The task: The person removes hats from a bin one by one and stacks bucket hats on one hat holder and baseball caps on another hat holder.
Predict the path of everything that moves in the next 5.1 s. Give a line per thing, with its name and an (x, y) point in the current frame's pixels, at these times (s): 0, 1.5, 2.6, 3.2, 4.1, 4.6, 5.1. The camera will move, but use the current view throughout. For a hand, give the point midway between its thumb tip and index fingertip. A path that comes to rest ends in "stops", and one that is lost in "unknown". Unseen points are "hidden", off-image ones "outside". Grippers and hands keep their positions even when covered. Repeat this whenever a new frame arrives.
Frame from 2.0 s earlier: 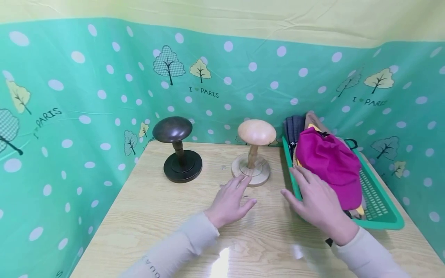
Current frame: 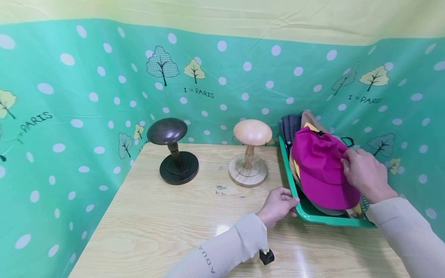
magenta baseball cap: (323, 168) (319, 184) (298, 147) (260, 134) (251, 154) (250, 158) (250, 154)
left hand: (297, 200) (292, 189) (265, 138) (230, 127) (227, 161) (226, 168) (224, 169)
right hand: (345, 160) (352, 165) (324, 150) (280, 136) (266, 170) (263, 175) (262, 175)

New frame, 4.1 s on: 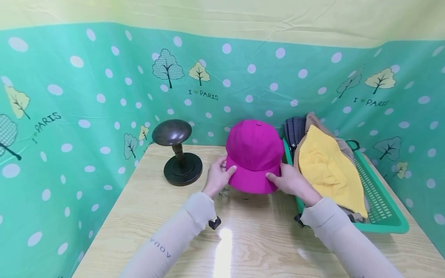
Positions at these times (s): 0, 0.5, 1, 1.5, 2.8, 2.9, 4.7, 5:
left hand: (231, 162) (230, 170) (227, 170) (231, 173) (294, 201) (297, 203) (301, 207) (301, 207)
right hand: (269, 172) (266, 177) (266, 177) (269, 181) (334, 165) (337, 165) (362, 168) (366, 158)

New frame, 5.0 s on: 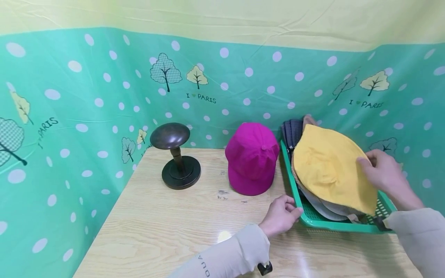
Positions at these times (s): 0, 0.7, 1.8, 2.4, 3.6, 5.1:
yellow bucket hat: (332, 169) (318, 157) (292, 167) (293, 168) (302, 181) (320, 166)
left hand: (299, 208) (295, 195) (291, 182) (289, 182) (279, 189) (269, 177)
right hand: (362, 159) (345, 157) (295, 191) (293, 190) (323, 171) (378, 153)

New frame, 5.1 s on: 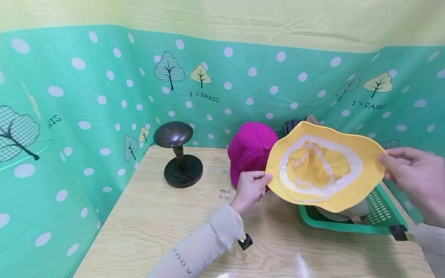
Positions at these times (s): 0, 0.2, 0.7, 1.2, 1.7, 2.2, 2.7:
yellow bucket hat: (323, 166) (323, 162) (323, 152) (324, 163) (320, 174) (310, 171) hidden
left hand: (272, 177) (271, 173) (272, 169) (266, 169) (269, 173) (262, 170) unknown
right hand: (382, 154) (383, 152) (382, 150) (382, 151) (363, 157) (357, 158) unknown

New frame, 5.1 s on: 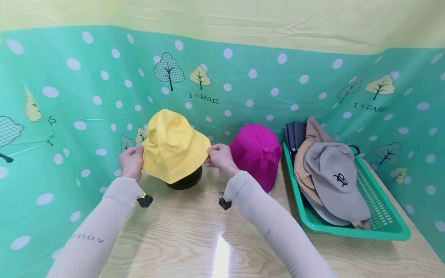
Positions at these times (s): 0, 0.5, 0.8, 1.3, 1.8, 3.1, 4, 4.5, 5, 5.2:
yellow bucket hat: (174, 147) (175, 155) (174, 157) (176, 154) stops
gray baseball cap with black letter: (337, 179) (337, 179) (337, 179) (337, 179) (337, 179) (337, 179) (337, 179) (329, 178) stops
left hand: (138, 147) (140, 159) (140, 161) (139, 164) (145, 167) (205, 171) (269, 194) (290, 203) (296, 207) (298, 207)
right hand: (204, 150) (206, 162) (206, 168) (208, 173) (218, 178) (291, 170) (323, 163) (322, 162) (325, 165) (327, 165)

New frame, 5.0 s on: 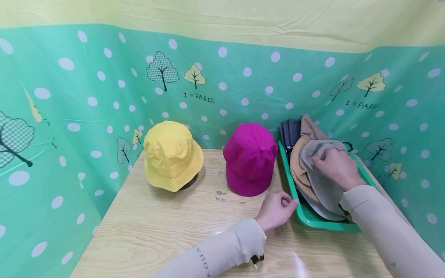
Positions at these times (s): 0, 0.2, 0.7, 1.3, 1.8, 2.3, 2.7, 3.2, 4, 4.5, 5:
gray baseball cap with black letter: (325, 175) (325, 175) (328, 175) (337, 167) (330, 163) (316, 169) (312, 173) (312, 171) (297, 162) (269, 139) (256, 142)
left hand: (294, 205) (296, 205) (296, 206) (295, 206) (308, 191) (309, 188) (297, 184) (290, 176) (267, 153) (242, 132) (231, 136)
right hand: (321, 163) (323, 162) (335, 161) (355, 154) (348, 152) (330, 155) (335, 158) (337, 170) (325, 164) (297, 137) (280, 143)

